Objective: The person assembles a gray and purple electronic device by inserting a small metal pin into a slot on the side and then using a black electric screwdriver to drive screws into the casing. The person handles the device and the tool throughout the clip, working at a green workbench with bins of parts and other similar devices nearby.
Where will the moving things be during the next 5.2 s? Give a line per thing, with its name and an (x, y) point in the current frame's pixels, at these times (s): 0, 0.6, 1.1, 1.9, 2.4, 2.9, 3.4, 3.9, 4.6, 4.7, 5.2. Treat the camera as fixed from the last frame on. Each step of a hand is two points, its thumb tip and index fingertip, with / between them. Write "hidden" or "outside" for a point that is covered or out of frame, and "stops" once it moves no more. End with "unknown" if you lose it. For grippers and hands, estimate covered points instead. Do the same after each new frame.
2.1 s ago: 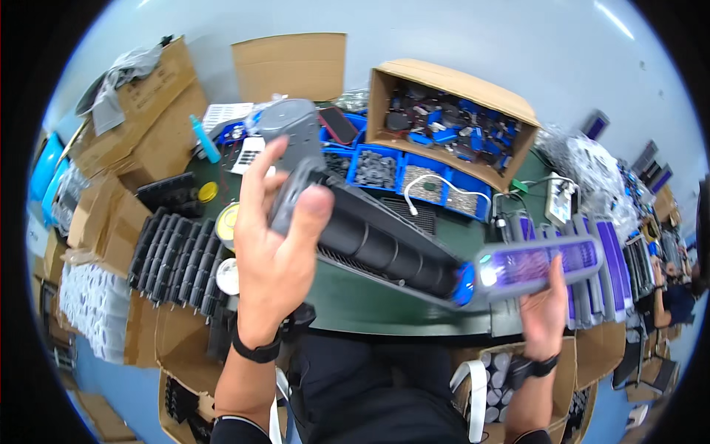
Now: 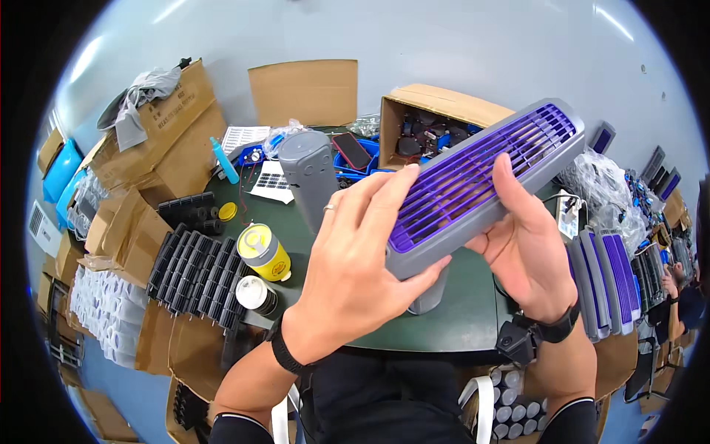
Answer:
gray tower fan housing: (428, 289) (430, 315) (431, 339) (396, 316) (367, 309) (373, 305) (369, 310) (366, 317) (391, 324) (391, 342) (416, 341)
gray cover with purple grille: (485, 185) (506, 278) (506, 271) (420, 276) (424, 287) (414, 292) (403, 295) (391, 300) (411, 300) hidden hidden
left hand: (428, 261)/(413, 169) (438, 320)/(463, 219) (418, 401)/(375, 251) (367, 376)/(301, 226) (372, 370)/(302, 221) (383, 376)/(322, 219) (394, 321)/(375, 273) (349, 293)/(344, 269) (360, 303)/(360, 241) (351, 340)/(353, 260) (299, 310)/(314, 264)
right hand: (503, 156)/(463, 168) (521, 309)/(479, 209) (517, 301)/(475, 216) (421, 322)/(401, 244) (428, 346)/(403, 255) (411, 359)/(399, 256) (400, 362)/(393, 259) (417, 358)/(427, 281) (431, 379)/(425, 314) (447, 399)/(420, 341) (461, 406)/(505, 328)

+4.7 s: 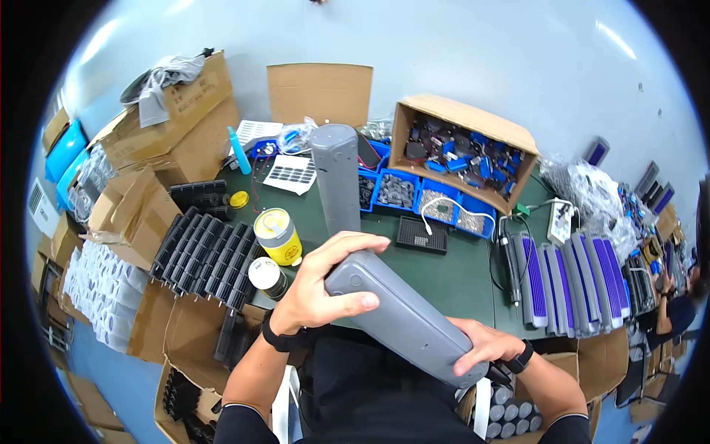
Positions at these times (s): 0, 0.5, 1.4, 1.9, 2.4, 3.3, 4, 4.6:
gray tower fan housing: (404, 317) (414, 319) (412, 320) (403, 340) (404, 338) (416, 326) (410, 339) (424, 326)
gray cover with purple grille: hidden hidden hidden (422, 301) (425, 306) hidden hidden (425, 347)
left hand: (374, 305)/(376, 238) (325, 280)/(335, 245) (334, 270)/(339, 266) (357, 355)/(338, 311) (343, 301)/(330, 253) (348, 311)/(334, 263) (342, 314)/(323, 264) (367, 323)/(346, 273)
right hand: (453, 376)/(424, 326) (467, 381)/(505, 306) (469, 368)/(497, 300) (507, 317)/(468, 322) (496, 316)/(490, 286) (487, 361)/(498, 305) (476, 384)/(500, 315) (480, 378)/(505, 334)

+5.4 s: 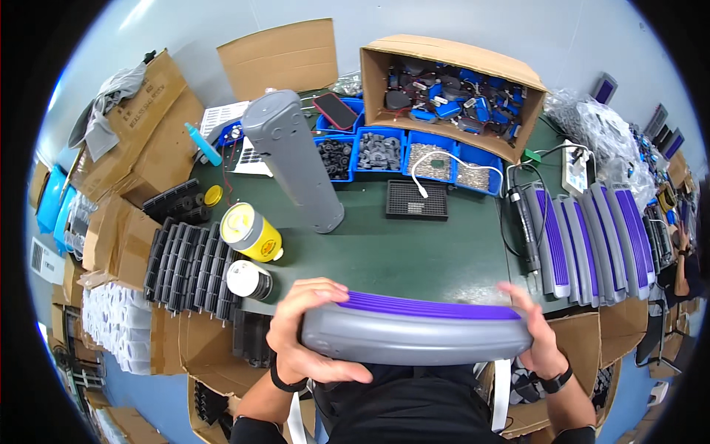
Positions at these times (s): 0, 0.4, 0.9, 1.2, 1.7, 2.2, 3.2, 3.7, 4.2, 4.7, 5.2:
gray tower fan housing: (414, 343) (423, 337) (432, 294) (429, 271) stops
gray cover with purple grille: (424, 309) (437, 301) hidden hidden hidden hidden hidden hidden hidden hidden hidden
small metal pin: hidden hidden hidden hidden hidden hidden hidden hidden hidden (446, 304) (453, 316)
left hand: (377, 377)/(326, 294) (336, 325)/(323, 300) (362, 256)/(360, 274) (377, 217)/(363, 248) (422, 210)/(409, 215) (428, 176)/(420, 175) (419, 165)/(418, 166) (425, 172)/(430, 169) (436, 183)/(444, 183) (440, 299)/(444, 276) (451, 312)/(446, 305)
right hand: (536, 303)/(497, 293) (501, 373)/(519, 308) (505, 256)/(498, 263) (499, 225)/(489, 248) (503, 285)/(511, 267) (494, 288)/(506, 273) (488, 283)/(504, 269) (493, 287)/(505, 273) (508, 289)/(519, 273) (450, 306)/(450, 293) (453, 316)/(459, 308)

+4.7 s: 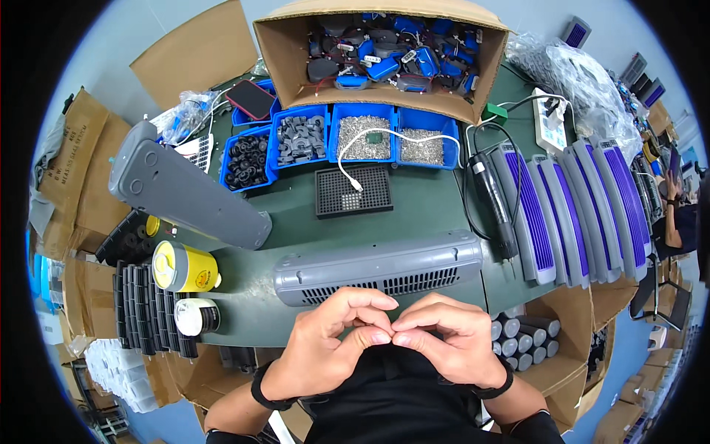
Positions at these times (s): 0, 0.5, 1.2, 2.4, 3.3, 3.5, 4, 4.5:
small metal pin: (393, 336) (409, 338) (465, 291) (449, 304) (480, 280) (478, 276) (472, 267) (463, 263)
left hand: (384, 331)/(386, 302) (406, 333)/(400, 323) (405, 323)/(411, 318) (393, 328)/(395, 327) (388, 330)/(393, 327) (381, 325)/(384, 320) stops
right hand: (399, 337)/(396, 324) (410, 337)/(414, 329) (466, 292)/(471, 290) (455, 309)/(455, 302) (483, 289)/(487, 275) (464, 282)/(476, 259) (477, 275)/(479, 265) (470, 268)/(472, 266)

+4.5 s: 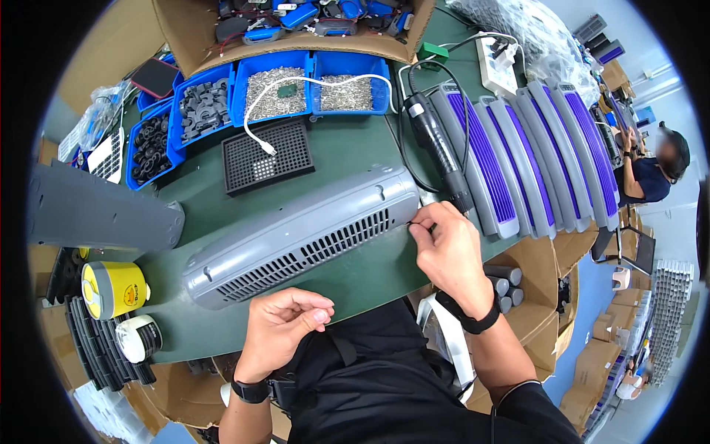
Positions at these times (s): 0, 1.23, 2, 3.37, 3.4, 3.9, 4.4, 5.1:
small metal pin: (410, 223) (391, 225) (391, 220) hidden hidden hidden hidden hidden
left hand: (325, 311)/(326, 303) (327, 314)/(332, 305) (327, 313)/(333, 305) (296, 311)/(301, 311) (294, 311)/(301, 311) (285, 324)/(294, 313) (269, 334)/(268, 319) (234, 333)/(231, 313)
right hand: (419, 227)/(421, 225) (397, 226)/(404, 220) (391, 221)/(417, 213) (332, 262)/(328, 257) (332, 262)/(329, 257) (308, 314)/(303, 308) (281, 339)/(271, 334) (252, 312)/(247, 308)

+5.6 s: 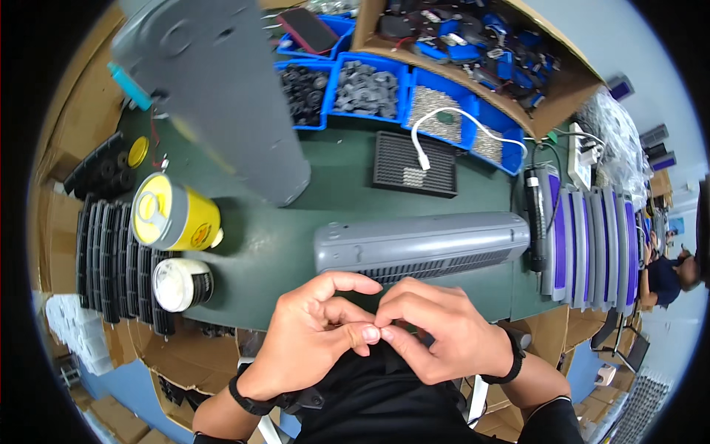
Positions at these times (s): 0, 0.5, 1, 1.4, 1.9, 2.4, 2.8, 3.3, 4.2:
left hand: (377, 329)/(369, 288) (443, 226)/(441, 207) (412, 205)/(415, 194) (427, 216)/(423, 198) (435, 220)/(432, 203) (393, 204)/(398, 183) (348, 218)/(336, 194) (334, 221)/(331, 193) (431, 239)/(418, 197)
right hand: (387, 329)/(389, 327) (519, 213)/(522, 205) (507, 215)/(508, 211) (515, 219)/(512, 213) (527, 226)/(527, 221) (532, 237)/(532, 228) (538, 243)/(539, 233) (537, 254)/(540, 244) (526, 216)/(530, 217)

